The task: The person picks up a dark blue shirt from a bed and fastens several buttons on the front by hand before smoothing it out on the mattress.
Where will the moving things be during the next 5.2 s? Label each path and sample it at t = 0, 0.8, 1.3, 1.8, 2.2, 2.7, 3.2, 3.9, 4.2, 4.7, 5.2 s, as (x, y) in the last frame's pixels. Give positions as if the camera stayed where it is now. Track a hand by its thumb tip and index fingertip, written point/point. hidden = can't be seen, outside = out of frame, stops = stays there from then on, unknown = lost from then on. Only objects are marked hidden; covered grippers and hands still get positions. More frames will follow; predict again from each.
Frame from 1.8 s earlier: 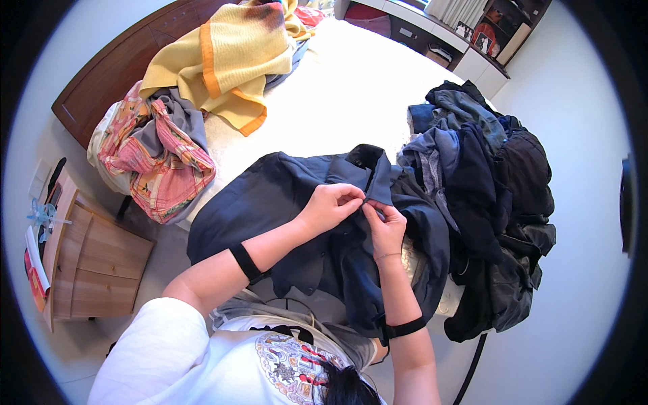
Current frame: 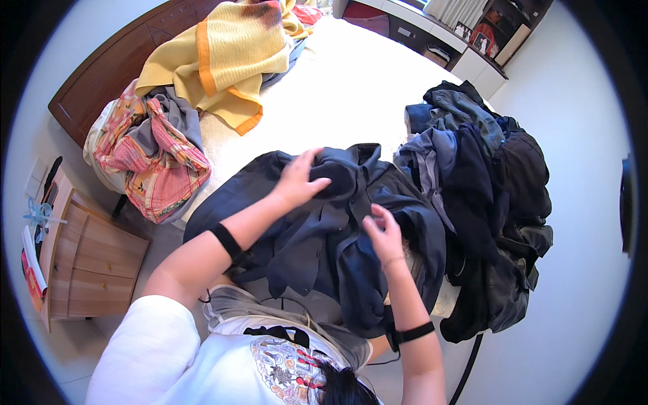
dark blue button-up shirt: (324, 231) (295, 205) (290, 206) (288, 211) (287, 205) (287, 209) (289, 203) (293, 212) (295, 220) stops
left hand: (338, 185)/(330, 148) (246, 125)/(254, 97) (299, 141)/(295, 136) (275, 153)/(281, 136) (271, 120)/(278, 110) (278, 133)/(279, 126) (286, 133)/(286, 127) (295, 146)/(292, 135) (291, 144)/(295, 151) (290, 173)/(291, 157) (277, 163)/(284, 170)
right hand: (368, 208)/(370, 200) (337, 231)/(335, 216) (345, 217)/(356, 196) (350, 218)/(360, 198) (350, 216)/(360, 197) (352, 218)/(361, 199) (344, 171)/(359, 158) (336, 171)/(332, 177) (350, 189)/(344, 190) (362, 171)/(357, 165) (366, 173)/(358, 172)

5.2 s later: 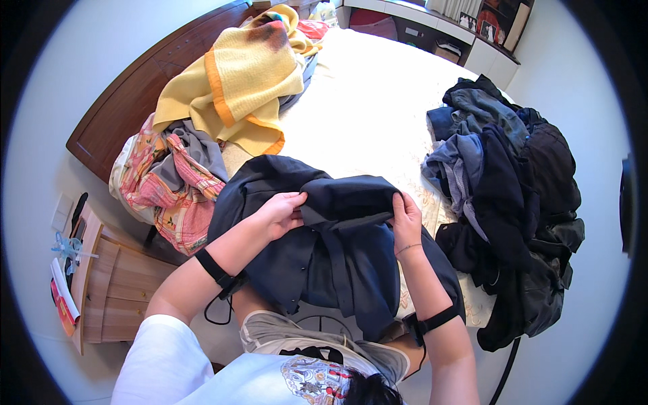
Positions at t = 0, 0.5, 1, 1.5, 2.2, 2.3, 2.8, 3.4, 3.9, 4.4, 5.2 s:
dark blue button-up shirt: (328, 247) (330, 242) (343, 197) (337, 220) (334, 231) (343, 231) (340, 231) (350, 214) (351, 224) stops
left hand: (306, 190)/(314, 196) (317, 157)/(329, 152) (340, 81)/(346, 79) (264, 199)/(244, 172) (297, 227)/(295, 197) (306, 241)/(301, 210) (292, 173)/(286, 167) (349, 241)/(348, 210) (370, 290)/(385, 268) (347, 283)/(352, 283) (371, 313)/(399, 277)
right hand: (396, 193)/(388, 192) (399, 198)/(395, 194) (414, 116)/(414, 114) (415, 263)/(439, 233) (390, 258)/(400, 228) (379, 265)/(387, 238) (410, 215)/(424, 204) (371, 249)/(385, 224) (463, 288)/(483, 263) (523, 291)/(530, 271) (535, 306)/(535, 303)

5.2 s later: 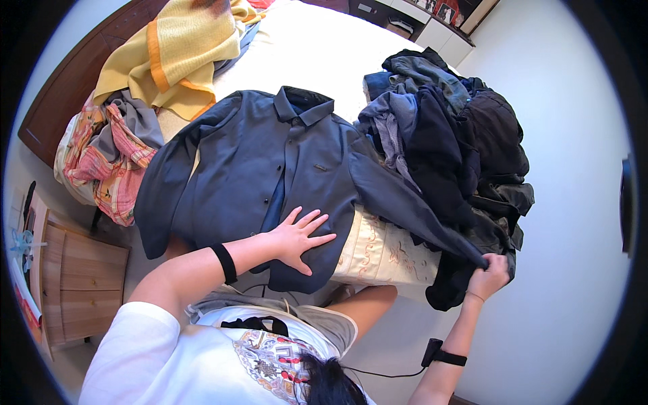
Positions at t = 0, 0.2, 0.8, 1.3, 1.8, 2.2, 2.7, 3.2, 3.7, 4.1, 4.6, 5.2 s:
dark blue button-up shirt: (281, 184) (277, 185) (272, 184) (274, 180) (276, 180) (280, 179) (286, 174) (281, 173) (269, 180) (260, 187) (262, 187) (268, 188)
left hand: (308, 272)/(334, 234) (308, 265)/(330, 234) (274, 223)/(269, 229) (249, 176)/(258, 171) (286, 189)/(286, 174) (275, 175)/(275, 165) (368, 150)/(369, 146) (345, 143)/(348, 121) (228, 189)/(231, 172) (211, 212)/(200, 208) (229, 208)/(232, 192) (257, 199)/(255, 173)
right hand: (484, 263)/(484, 259) (449, 222)/(450, 224) (342, 203)/(366, 184) (350, 209)/(351, 205) (350, 209)/(348, 203) (348, 212)/(349, 206) (347, 214)/(347, 207) (347, 211)/(349, 199) (357, 215)/(357, 201) (312, 217)/(302, 208) (327, 208)/(334, 186) (343, 183)/(369, 168)

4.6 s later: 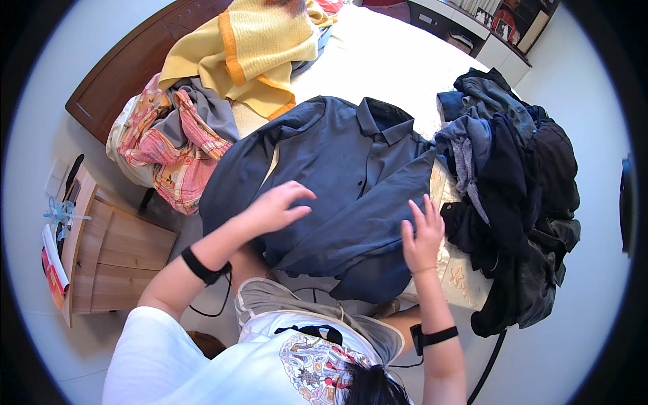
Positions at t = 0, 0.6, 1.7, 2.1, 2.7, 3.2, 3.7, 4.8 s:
dark blue button-up shirt: (342, 197) (343, 198) (361, 196) (364, 198) (367, 194) (365, 193) (363, 196) (358, 196)
left hand: (307, 215)/(312, 198) (332, 208)/(332, 181) (354, 207)/(351, 175) (353, 205)/(353, 176) (382, 180)/(380, 176) (377, 180)/(375, 179) stops
right hand: (403, 226)/(411, 205) (415, 202)/(440, 191) (374, 291)/(353, 249) (419, 272)/(412, 269) (384, 185)/(393, 182) (385, 185)/(391, 182) (385, 185)/(393, 185) (381, 181)/(380, 178)

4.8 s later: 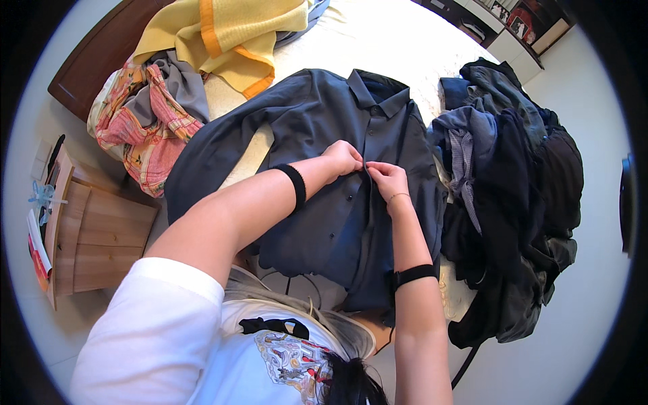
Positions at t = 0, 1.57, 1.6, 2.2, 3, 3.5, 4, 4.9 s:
left hand: (361, 166)/(360, 165) (347, 186)/(345, 188) (345, 189)/(343, 191) (336, 191)/(339, 192) (341, 192)/(342, 190) (340, 193)/(342, 193) (338, 196)/(339, 196) (335, 194)/(333, 193)
right hand: (367, 168)/(367, 164) (351, 187)/(352, 185) (349, 190)/(350, 188) (340, 197)/(347, 187) (348, 195)/(356, 189) (345, 194)/(350, 191) (343, 200)/(347, 196) (338, 202)/(341, 200)

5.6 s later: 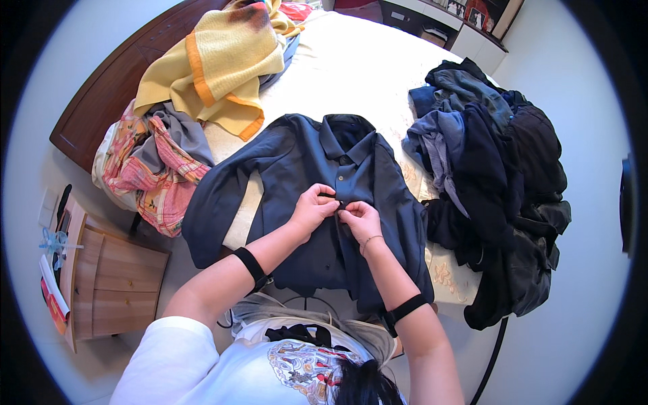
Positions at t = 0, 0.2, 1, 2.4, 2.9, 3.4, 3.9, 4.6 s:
left hand: (338, 202)/(335, 198) (335, 203)/(333, 199) (321, 230)/(322, 224) (339, 244)/(340, 243) (339, 243)/(341, 241) (343, 243)/(339, 241) (335, 239)/(333, 237) (320, 258)/(318, 246)
right hand: (338, 213)/(343, 210) (342, 206)/(344, 200) (335, 246)/(346, 235) (346, 245)/(349, 241) (346, 245)/(350, 240) (347, 246)/(349, 242) (339, 244)/(343, 241) (333, 274)/(347, 267)

